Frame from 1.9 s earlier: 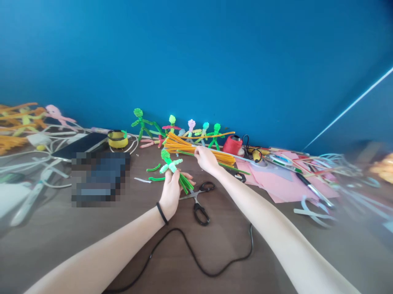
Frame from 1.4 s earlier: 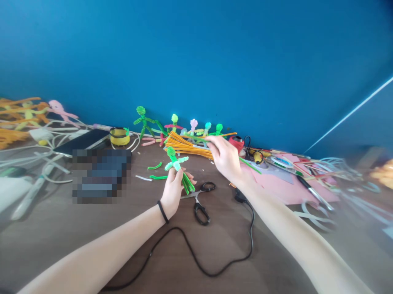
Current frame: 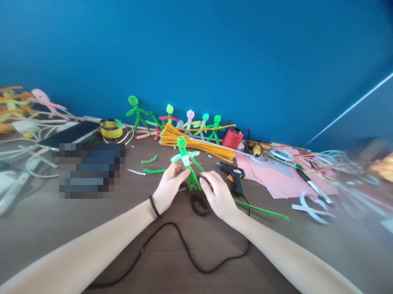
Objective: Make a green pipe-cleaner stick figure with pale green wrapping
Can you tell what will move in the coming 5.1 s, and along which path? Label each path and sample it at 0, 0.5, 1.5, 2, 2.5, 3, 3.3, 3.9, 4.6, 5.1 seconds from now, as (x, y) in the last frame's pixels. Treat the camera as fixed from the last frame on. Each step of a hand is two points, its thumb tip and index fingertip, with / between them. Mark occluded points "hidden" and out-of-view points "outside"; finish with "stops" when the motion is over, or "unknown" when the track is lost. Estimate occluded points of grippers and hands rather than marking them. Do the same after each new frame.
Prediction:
green pipe-cleaner stick figure with pale green wrapping: (185, 160) (198, 167) (193, 168) (197, 168) (188, 161) (187, 161) (191, 163) (195, 167) stops
long green pipe cleaner: (238, 202) (240, 203) (243, 203) (244, 203) (244, 203) (243, 201) (247, 196) (247, 191) (242, 181) (239, 188)
left hand: (192, 170)/(190, 164) (200, 178)/(200, 175) (201, 176)/(199, 176) (198, 174)/(199, 176) (192, 167)/(191, 171) (191, 166)/(187, 170) (192, 171)/(192, 173) (198, 173)/(195, 182) (196, 173)/(194, 185) (201, 175)/(195, 183)
right hand: (203, 180)/(199, 178) (201, 182)/(203, 192) (205, 179)/(205, 187) (204, 181)/(204, 187) (203, 184)/(205, 184) (213, 176)/(206, 173) (217, 174)/(209, 173) (218, 173)/(210, 173) (215, 172)/(209, 171) (208, 180)/(201, 177)

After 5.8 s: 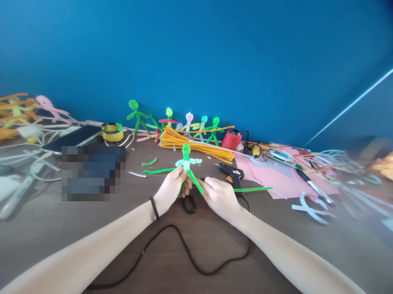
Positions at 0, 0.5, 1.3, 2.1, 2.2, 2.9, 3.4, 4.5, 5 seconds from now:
green pipe-cleaner stick figure with pale green wrapping: (186, 165) (192, 167) (190, 165) (199, 174) (199, 174) (199, 175) (197, 172) (186, 163) (191, 166)
long green pipe cleaner: (236, 190) (235, 192) (236, 204) (241, 215) (241, 216) (236, 200) (204, 175) (239, 209) (240, 212)
left hand: (189, 173)/(189, 180) (198, 175)/(195, 184) (188, 174)/(186, 182) (193, 182)/(190, 190) (193, 182)/(190, 190) (195, 183)/(190, 191) (198, 178)/(194, 189) (188, 169)/(187, 180) (188, 174)/(183, 183)
right hand: (202, 186)/(197, 184) (201, 188)/(197, 185) (198, 193)/(190, 189) (194, 200)/(189, 201) (196, 196)/(192, 202) (206, 177)/(203, 184) (209, 175)/(204, 180) (196, 194)/(191, 180) (198, 193)/(192, 187)

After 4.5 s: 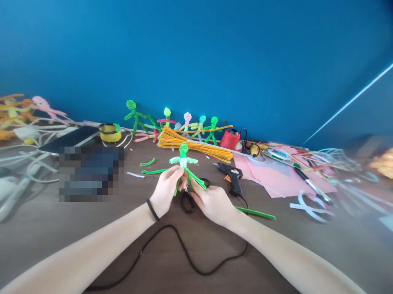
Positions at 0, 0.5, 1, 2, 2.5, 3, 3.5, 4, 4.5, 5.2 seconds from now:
green pipe-cleaner stick figure with pale green wrapping: (183, 163) (188, 166) (192, 168) (191, 168) (191, 169) (189, 168) (192, 170) (189, 170) stops
long green pipe cleaner: (237, 208) (237, 211) (234, 200) (236, 206) (236, 207) (236, 206) (215, 184) (232, 199) (202, 186) (213, 194)
left hand: (185, 169)/(185, 180) (186, 174)/(181, 183) (190, 175)/(185, 187) (195, 177)/(191, 185) (194, 177)/(193, 184) (196, 176)/(194, 173) (195, 178)/(194, 181) (197, 178)/(196, 177) (197, 176)/(196, 177) (191, 174)/(191, 175)
right hand: (194, 194)/(189, 180) (196, 193)/(190, 187) (207, 175)/(204, 182) (200, 187)/(196, 178) (200, 187)/(194, 176) (201, 186)/(194, 175) (204, 180)/(202, 183) (204, 177)/(203, 184) (197, 186)/(192, 190) (198, 188)/(194, 189)

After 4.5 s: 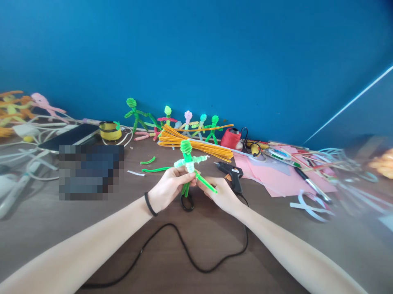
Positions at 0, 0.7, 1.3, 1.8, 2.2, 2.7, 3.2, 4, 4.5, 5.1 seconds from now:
long green pipe cleaner: (203, 185) (213, 193) (203, 179) (197, 191) (196, 195) (202, 175) (198, 184) (211, 189) (200, 177) (196, 184)
right hand: (198, 185)/(193, 188) (199, 186)/(195, 188) (203, 177)/(200, 187) (191, 196)/(191, 186) (190, 199)/(189, 190) (208, 174)/(206, 182) (196, 190)/(195, 186) (202, 184)/(200, 187) (204, 177)/(209, 188) (195, 191)/(194, 188)

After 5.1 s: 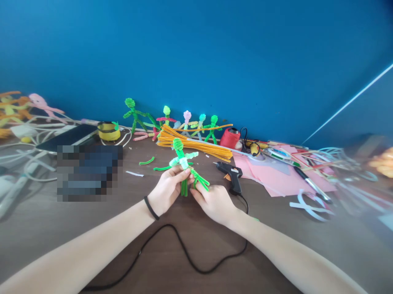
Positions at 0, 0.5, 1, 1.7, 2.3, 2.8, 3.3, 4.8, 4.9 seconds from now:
long green pipe cleaner: (195, 185) (197, 189) (200, 180) (196, 191) (210, 181) (199, 181) (197, 190) (200, 180) (200, 180)
right hand: (193, 191)/(193, 188) (195, 191)/(195, 196) (203, 177)/(204, 184) (194, 194)/(194, 189) (203, 179)/(202, 183) (199, 183)/(200, 192) (194, 192)/(195, 194) (200, 182)/(198, 189) (197, 187)/(193, 189)

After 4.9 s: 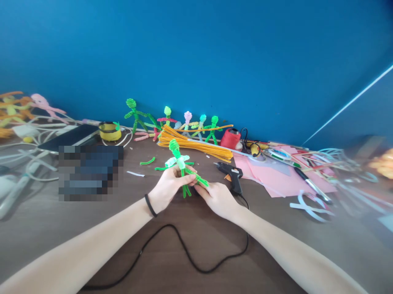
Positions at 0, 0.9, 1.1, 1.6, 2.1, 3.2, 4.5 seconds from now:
green pipe-cleaner stick figure with pale green wrapping: (181, 163) (183, 166) (180, 164) (182, 168) (186, 167) (189, 169) (188, 165)
long green pipe cleaner: (200, 180) (223, 198) (218, 200) (198, 195) (219, 186) (203, 190) (196, 190)
right hand: (197, 187)/(194, 189) (204, 177)/(205, 186) (200, 183)/(201, 192) (192, 198)/(191, 198) (205, 177)/(207, 185) (195, 190)/(198, 195) (191, 199)/(192, 199)

